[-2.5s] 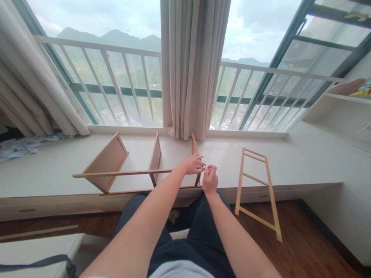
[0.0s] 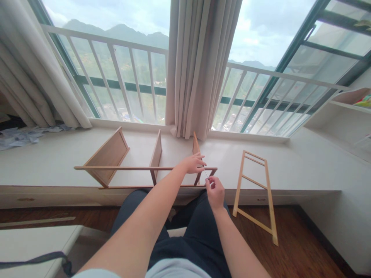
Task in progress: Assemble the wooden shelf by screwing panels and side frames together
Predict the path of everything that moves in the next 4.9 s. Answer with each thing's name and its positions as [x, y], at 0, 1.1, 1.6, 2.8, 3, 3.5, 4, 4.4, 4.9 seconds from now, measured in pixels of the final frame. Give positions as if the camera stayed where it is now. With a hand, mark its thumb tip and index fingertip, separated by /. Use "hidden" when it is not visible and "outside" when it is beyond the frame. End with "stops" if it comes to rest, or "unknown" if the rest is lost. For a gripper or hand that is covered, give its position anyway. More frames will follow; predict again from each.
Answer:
right hand: [208, 179]/[208, 180] [210, 178]/[208, 180] [210, 178]/[208, 181] [207, 189]/[210, 179] [207, 187]/[211, 177] [207, 188]/[212, 178] stops

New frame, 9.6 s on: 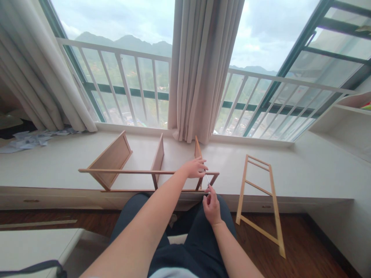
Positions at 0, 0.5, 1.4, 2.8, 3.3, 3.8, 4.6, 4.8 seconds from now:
right hand: [206, 197]/[209, 185] [205, 197]/[208, 185] [202, 197]/[205, 184] [201, 195]/[203, 181] [204, 192]/[203, 181] [206, 191]/[202, 181] [205, 193]/[207, 178] [205, 192]/[208, 178]

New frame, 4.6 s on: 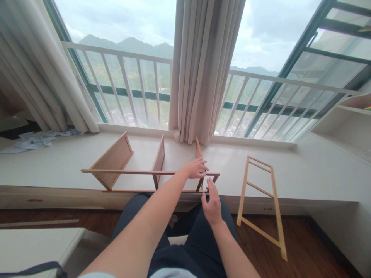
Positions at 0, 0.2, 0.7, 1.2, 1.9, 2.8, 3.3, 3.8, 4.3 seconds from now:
right hand: [206, 194]/[208, 179] [206, 193]/[209, 179] [206, 192]/[210, 178] [206, 192]/[212, 179] [204, 194]/[209, 182] [201, 194]/[205, 182] [199, 193]/[204, 181] [198, 192]/[202, 180] [199, 189]/[200, 181]

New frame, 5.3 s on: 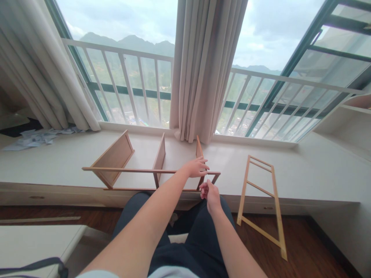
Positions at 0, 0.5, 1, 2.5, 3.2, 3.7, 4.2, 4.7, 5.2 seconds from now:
right hand: [208, 178]/[201, 187] [209, 179]/[205, 186] [210, 179]/[205, 184] [210, 181]/[209, 182] [211, 181]/[209, 184] [210, 182]/[208, 184] [208, 183]/[205, 185] [209, 183]/[208, 184] [208, 182]/[208, 186]

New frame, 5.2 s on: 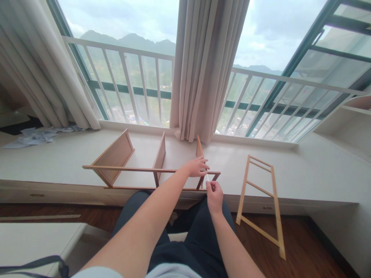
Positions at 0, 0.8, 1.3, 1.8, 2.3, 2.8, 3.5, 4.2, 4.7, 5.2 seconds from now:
right hand: [208, 182]/[208, 185] [208, 179]/[205, 182] [208, 179]/[205, 182] [207, 180]/[207, 184] [209, 183]/[209, 181] [213, 184]/[208, 179] [211, 182]/[209, 177] [207, 183]/[203, 178] [207, 186]/[206, 178] [205, 188]/[206, 180]

